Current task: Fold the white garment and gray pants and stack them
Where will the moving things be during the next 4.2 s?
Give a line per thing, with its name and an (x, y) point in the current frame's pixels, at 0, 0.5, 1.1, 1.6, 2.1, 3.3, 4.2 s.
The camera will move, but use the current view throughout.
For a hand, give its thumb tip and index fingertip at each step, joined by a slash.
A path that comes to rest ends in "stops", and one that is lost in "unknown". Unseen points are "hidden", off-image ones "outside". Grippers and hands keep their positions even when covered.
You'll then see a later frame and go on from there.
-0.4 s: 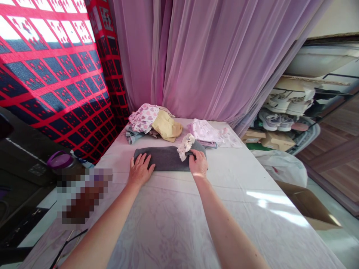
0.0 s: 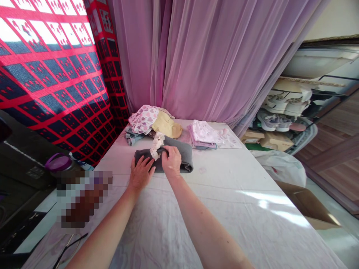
gray pants with lace cuffs: (171, 155) (167, 158) (164, 157) (162, 159) (159, 160) (165, 158) (162, 158)
left hand: (153, 167)/(154, 161) (136, 155)/(141, 154) (144, 155)/(138, 146) (142, 152)/(135, 148) (141, 155)/(136, 145) (159, 166)/(161, 158) (161, 167)/(166, 172)
right hand: (166, 152)/(162, 148) (150, 158)/(147, 155) (156, 166)/(152, 162) (180, 170)/(179, 166) (167, 162)/(168, 154) (182, 157)/(184, 153) (181, 152)/(181, 150)

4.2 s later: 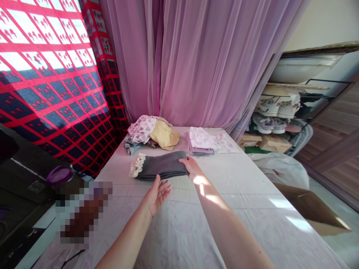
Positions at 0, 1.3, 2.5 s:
gray pants with lace cuffs: (160, 166) (202, 128) (203, 136)
left hand: (159, 175)/(165, 180) (186, 122)/(179, 121) (173, 170)/(172, 165)
right hand: (178, 160)/(179, 158) (212, 140)/(218, 138) (195, 182)/(191, 182)

